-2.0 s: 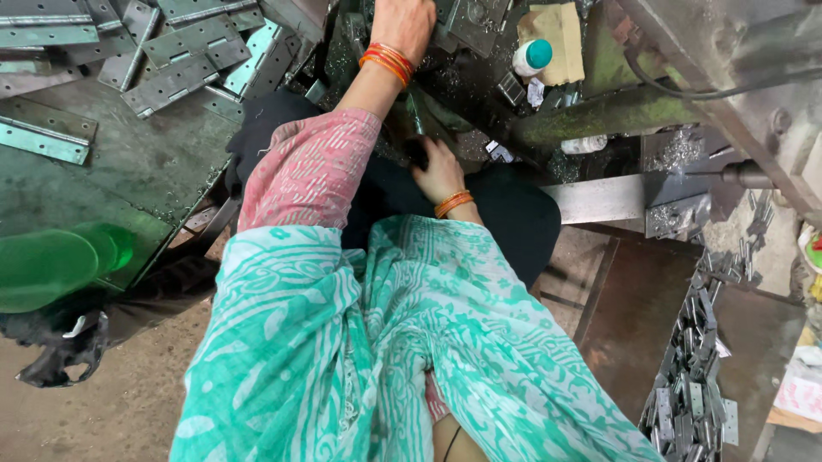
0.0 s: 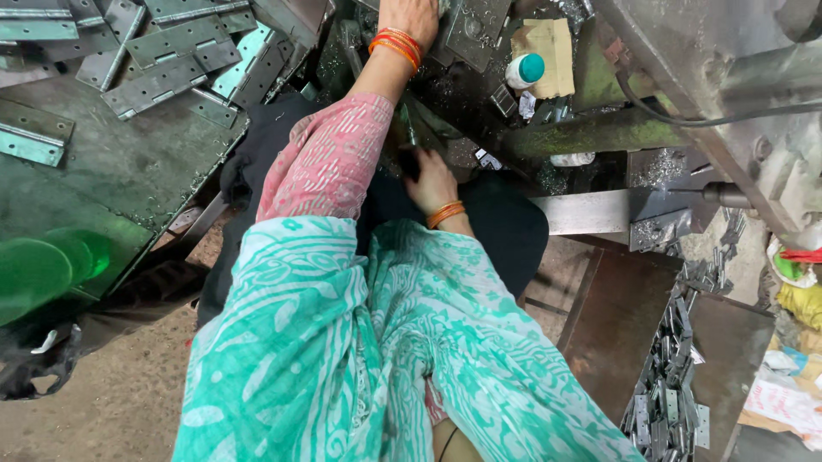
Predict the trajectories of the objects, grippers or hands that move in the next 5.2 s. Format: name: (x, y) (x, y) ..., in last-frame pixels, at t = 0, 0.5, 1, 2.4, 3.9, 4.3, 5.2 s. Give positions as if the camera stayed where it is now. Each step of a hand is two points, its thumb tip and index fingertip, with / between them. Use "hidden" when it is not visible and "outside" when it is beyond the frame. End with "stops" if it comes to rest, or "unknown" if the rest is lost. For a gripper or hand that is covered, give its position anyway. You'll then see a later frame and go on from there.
metal lever with black handle: (410, 144) (409, 133) (414, 77) (422, 66) (374, 64) (374, 61) (370, 56)
steel hinge with holes: (32, 133) (32, 133) (32, 133) (38, 123) (75, 145) (77, 145) (69, 143)
right hand: (404, 174)/(410, 145) (401, 163)/(405, 129) (422, 99)/(427, 83) (430, 86)/(435, 68) (371, 88)/(376, 76) stops

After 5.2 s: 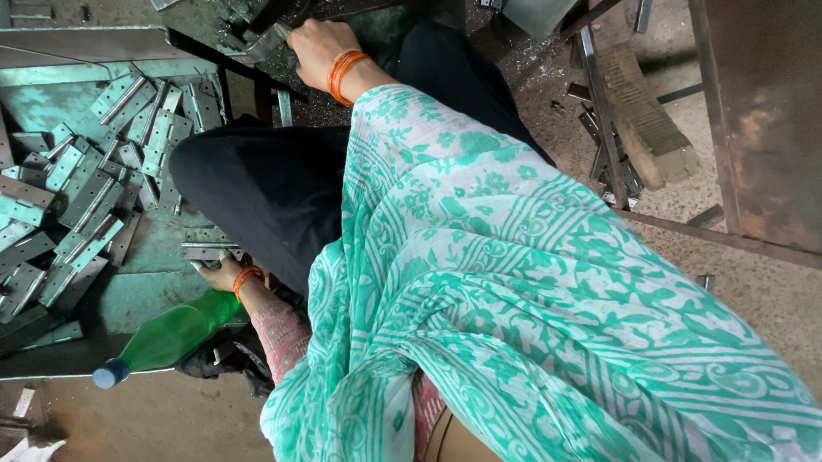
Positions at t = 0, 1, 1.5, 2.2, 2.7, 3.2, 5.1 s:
metal lever with black handle: (277, 35) (291, 35) (314, 45) (335, 58) (374, 85) (371, 81) (373, 74)
steel hinge with holes: (211, 253) (154, 202) outside outside outside outside hidden
left hand: (223, 247)/(182, 255) (158, 213)/(95, 222) outside (301, 12)/outside outside outside unknown
right hand: (300, 56)/(295, 44) (309, 62)/(304, 45) (337, 84)/(331, 59) (359, 95)/(355, 69) (394, 129)/(378, 104) (391, 120)/(375, 91) (393, 118)/(375, 89)

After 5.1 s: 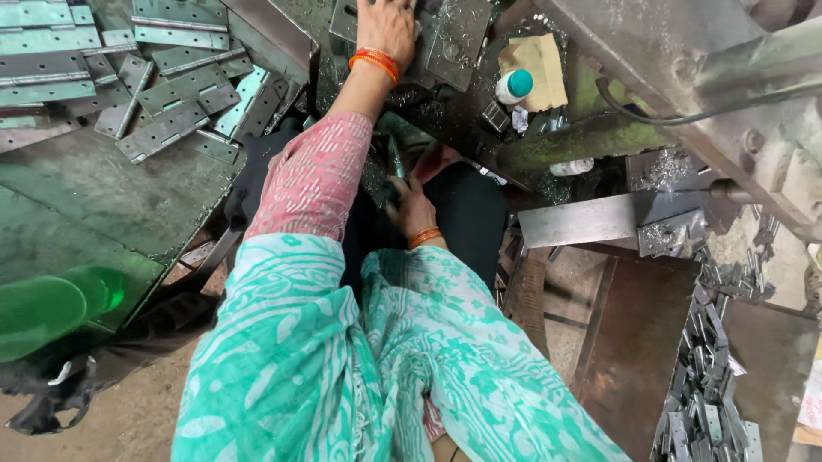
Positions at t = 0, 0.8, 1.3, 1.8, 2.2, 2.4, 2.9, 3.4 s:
metal lever with black handle: (396, 162) (403, 146) (439, 96) (438, 98) (405, 124) (401, 146) (405, 145) (400, 155)
steel hinge with holes: hidden (402, 31) (410, 44) (415, 53) (413, 48) (409, 38) (409, 37) (411, 30)
right hand: (386, 203)/(389, 173) (401, 171)/(405, 144) (426, 108)/(449, 73) (435, 93)/(439, 69) (410, 125)/(412, 94) (400, 182)/(407, 152) (406, 182)/(410, 154) (392, 195)/(395, 165)

